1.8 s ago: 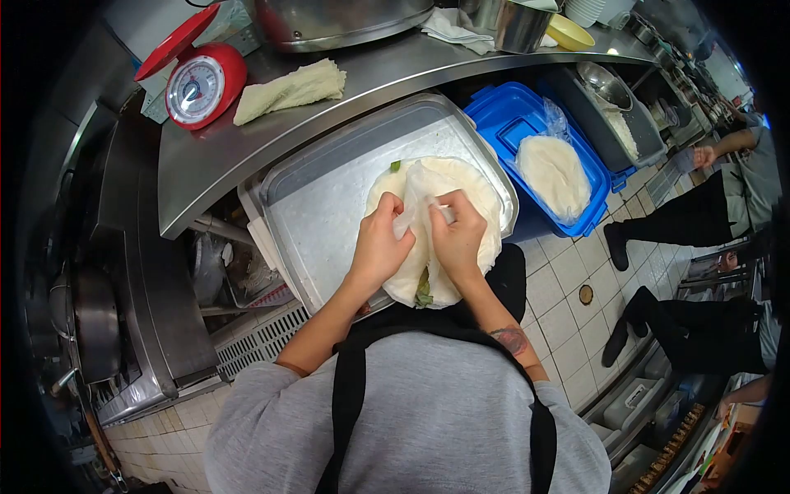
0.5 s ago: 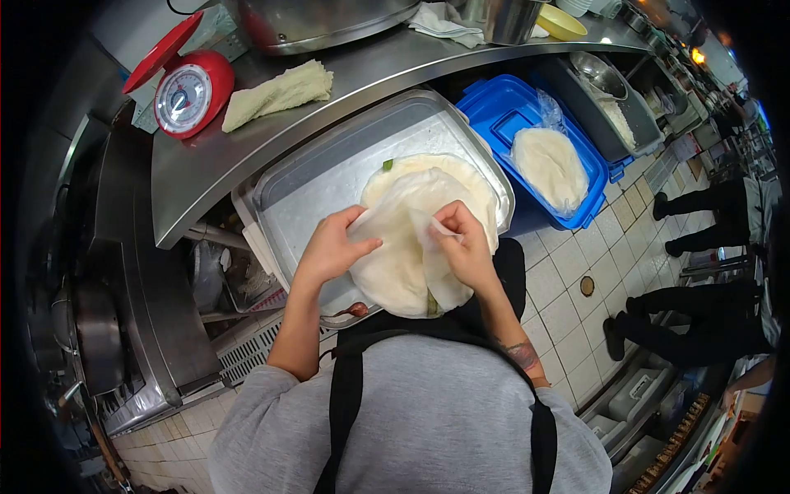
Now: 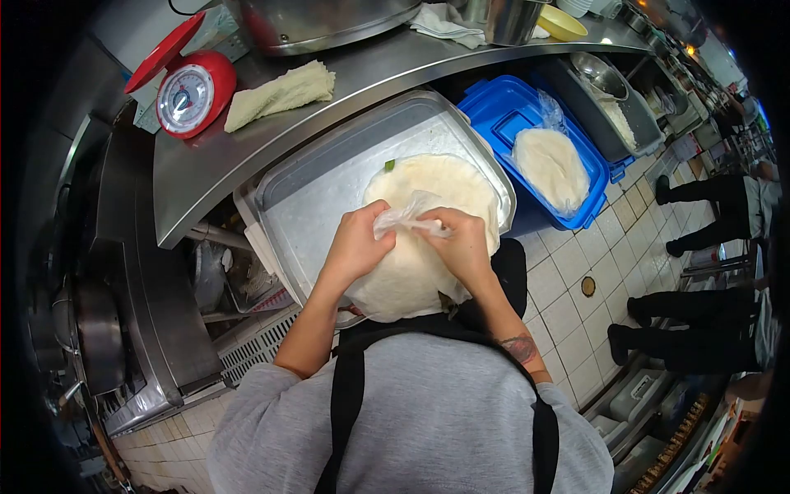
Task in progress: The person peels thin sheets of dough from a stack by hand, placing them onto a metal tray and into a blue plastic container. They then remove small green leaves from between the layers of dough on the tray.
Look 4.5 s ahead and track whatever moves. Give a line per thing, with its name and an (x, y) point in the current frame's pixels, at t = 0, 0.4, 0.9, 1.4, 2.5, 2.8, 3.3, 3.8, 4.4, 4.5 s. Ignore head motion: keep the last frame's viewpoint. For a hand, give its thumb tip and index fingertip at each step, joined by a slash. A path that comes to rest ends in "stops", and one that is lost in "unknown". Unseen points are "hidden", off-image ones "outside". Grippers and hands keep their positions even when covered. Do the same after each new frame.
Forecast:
thin translucent dough sheet: (432, 253) (458, 236) (439, 238) (455, 233) (445, 258) (462, 255) (478, 246) (510, 259) (557, 256) (535, 238)
thin round dough sheet: (397, 266) (401, 251) (405, 275) (401, 260) (401, 281) (393, 262) (356, 231) (365, 219) (441, 220) (441, 220)
green leaf strip: (450, 293) (463, 285) hidden hidden hidden hidden (434, 238) (474, 216) (479, 219) (480, 220)
green leaf strip: hidden hidden hidden hidden hidden hidden (402, 232) (482, 202) stops
left hand: (392, 233)/(388, 218) (378, 229)/(378, 217) (404, 239)/(398, 227) (376, 272)/(379, 250) (423, 252)/(420, 252) (393, 228)/(391, 229) (299, 194)/(301, 193) (344, 171)/(344, 174) (433, 216)/(430, 191) (433, 207)/(451, 209)
right hand: (417, 227)/(427, 214) (478, 204)/(483, 211) (425, 233)/(442, 218) (469, 214)/(483, 216) (438, 267)/(456, 243) (466, 243)/(478, 246) (513, 229)/(509, 229) (544, 233)/(536, 244) (580, 242)/(564, 230) (577, 227)/(556, 212)

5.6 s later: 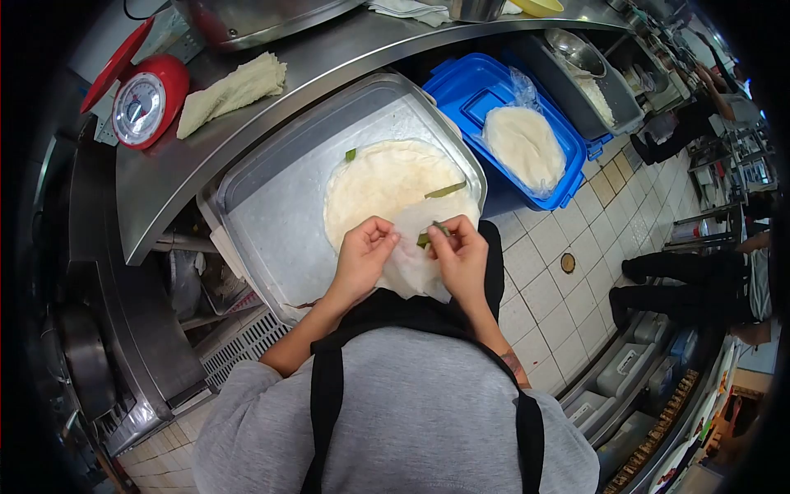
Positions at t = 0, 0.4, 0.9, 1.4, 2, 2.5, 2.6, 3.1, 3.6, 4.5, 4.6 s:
thin translucent dough sheet: (415, 253) (414, 243) (402, 237) (413, 249) (426, 252) (400, 252) (399, 252) (406, 246) (384, 223) (534, 244) (552, 253)
stack of round dough sheets: (397, 207) (397, 207) (397, 207) (397, 207) (395, 211) (404, 225) (404, 226) (406, 227) (377, 208) stops
green leaf strip: (428, 236) (466, 219) (428, 222) (389, 226) (421, 288) (366, 194) (365, 193) (365, 194) (331, 192) (327, 139) (299, 141)
green leaf strip: (446, 190) (446, 190) (446, 190) (446, 190) hidden hidden hidden (455, 219) (420, 181) stops
rectangular metal tray: (346, 198) (346, 198) (346, 198) (346, 198) (353, 196) (364, 195) (363, 196) (363, 195) (323, 201) (357, 180) (357, 180)
left hand: (395, 235)/(399, 237) (359, 218)/(359, 211) (390, 238)/(402, 232) (380, 232)/(389, 235) (411, 282)/(407, 280) (358, 199)/(365, 205) (358, 199)/(364, 205) (358, 200)/(364, 206) (325, 200)/(330, 202) (324, 145)/(327, 147) (301, 147)/(297, 143)
right hand: (430, 229)/(434, 234) (481, 216)/(484, 219) (401, 248)/(400, 240) (431, 221)/(441, 197) (433, 238)/(447, 212) (431, 226)/(441, 213) (430, 226)/(439, 216) (456, 229)/(497, 207) (424, 188)/(454, 156) (567, 226)/(561, 204) (577, 230)/(571, 215)

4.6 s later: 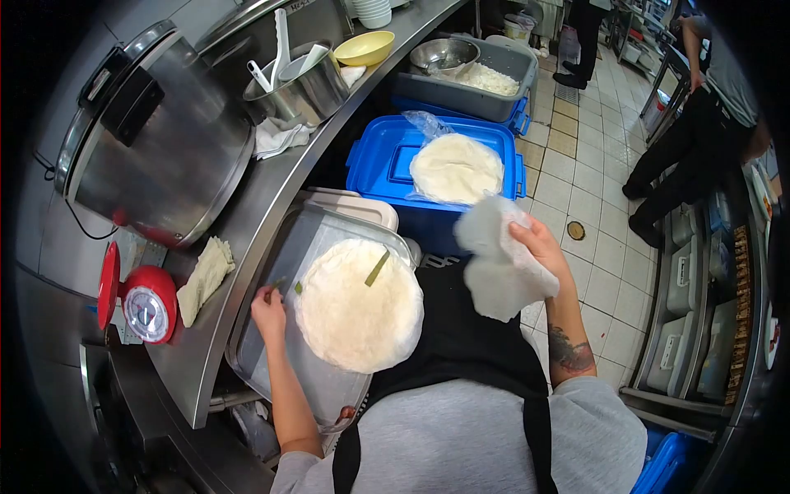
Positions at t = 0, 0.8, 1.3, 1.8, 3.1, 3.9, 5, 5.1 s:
thin translucent dough sheet: (500, 262) (445, 164) (455, 172) stops
left hand: (278, 291)/(274, 289) (329, 283)/(308, 270) unknown
right hand: (509, 226)/(500, 214) (474, 151)/(478, 143) (482, 170)/(494, 149) (434, 268)/(430, 237) (338, 303)/(346, 298) (343, 291)/(350, 294) (351, 292)/(361, 289) (356, 298)/(362, 294)

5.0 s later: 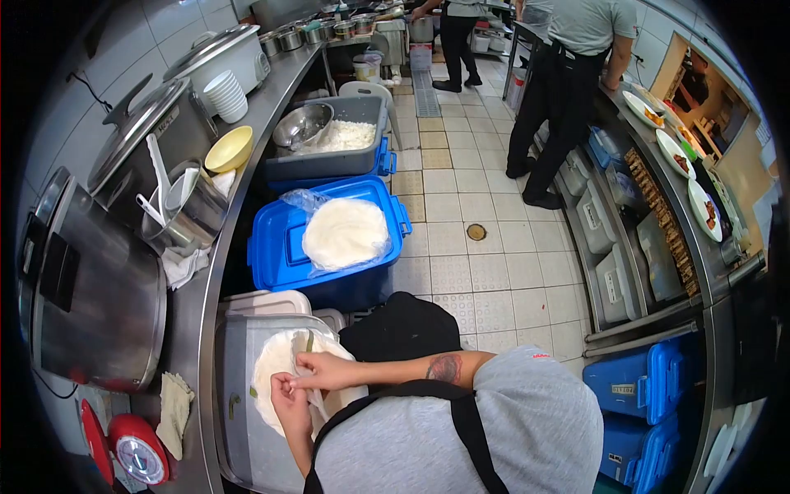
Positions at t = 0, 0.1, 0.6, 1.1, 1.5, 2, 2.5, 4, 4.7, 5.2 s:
thin round dough sheet: (318, 383) (318, 388) (315, 381) (316, 390) (296, 347) (318, 381) (317, 330) (385, 280) (306, 366) (309, 368)
green leaf strip: (309, 342) (308, 342) (293, 341) (278, 340) (265, 339) (272, 361) (314, 303) hidden hidden (302, 395)
left hand: (299, 389)/(294, 380) (285, 387)/(280, 382) (288, 393)/(282, 386) (290, 386)/(290, 384) (254, 396)/(261, 394) (279, 380)/(279, 374) (250, 402)/(254, 403) (238, 401)/(244, 392) (271, 395)/(292, 371) (259, 378)/(293, 364)
right hand: (295, 381)/(302, 375) (301, 384)/(304, 379) (304, 375)/(309, 370) (293, 381)/(293, 372) (302, 336)/(309, 333) (296, 379)/(290, 363) (314, 300)/(312, 295) (404, 224)/(387, 230) (310, 411)/(278, 384) (307, 407)/(284, 385)

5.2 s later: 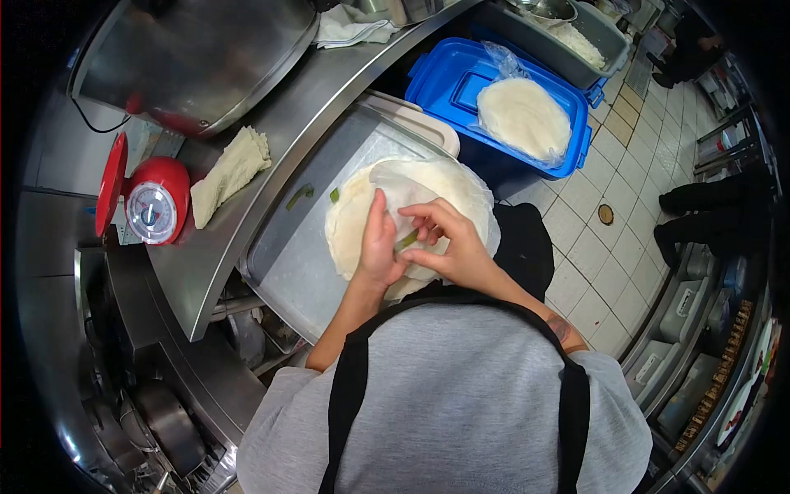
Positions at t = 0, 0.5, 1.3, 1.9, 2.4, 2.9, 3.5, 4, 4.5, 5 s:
thin round dough sheet: (434, 216) (433, 211) (419, 221) (428, 221) (419, 233) (434, 209) (432, 211) (434, 208) (437, 208) (432, 213)
green leaf strip: (406, 240) (411, 234) (419, 225) (487, 187) (314, 201) (302, 225) stops
left hand: (374, 190)/(426, 201) (372, 193)/(418, 193) (367, 202)/(382, 199) (398, 207)/(406, 200) (379, 226)/(386, 217) (387, 201)/(422, 197) (417, 224)/(416, 222) (424, 230)/(421, 228) (426, 233)/(426, 231) (402, 216)/(401, 217)
right hand: (408, 259)/(402, 219) (411, 256)/(406, 244) (434, 225)/(436, 228) (498, 180)/(496, 184) (345, 186)/(329, 166) (418, 244)/(424, 219) (437, 230)/(439, 234) (434, 225)/(434, 227) (438, 225)/(438, 233) (430, 249)/(432, 240)

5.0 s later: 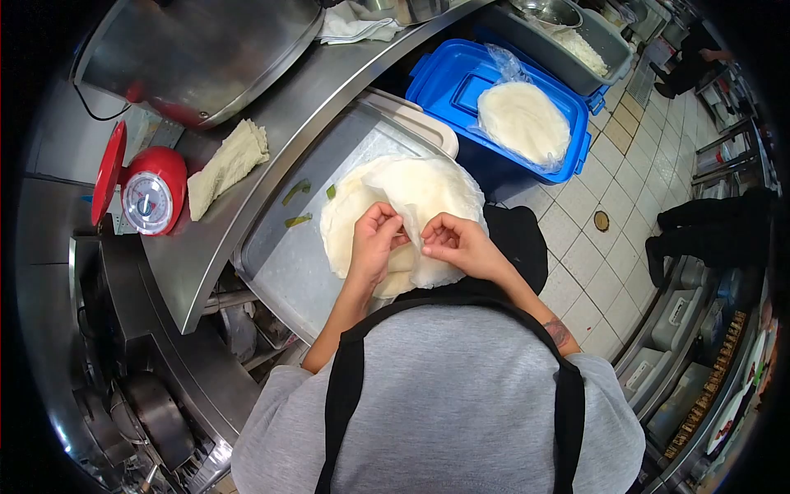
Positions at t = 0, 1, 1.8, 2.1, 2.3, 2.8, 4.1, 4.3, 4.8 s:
left hand: (399, 215)/(397, 216) (405, 219)/(401, 224) (377, 205)/(376, 214) (381, 204)/(381, 212) (381, 205)/(383, 211) (417, 224)/(415, 231) (421, 241)/(418, 236) stops
right hand: (425, 249)/(428, 240) (411, 264)/(418, 224) (407, 273)/(408, 213) (412, 248)/(417, 223) (429, 224)/(430, 229) (434, 221)/(430, 233) (429, 233)/(428, 236) stops

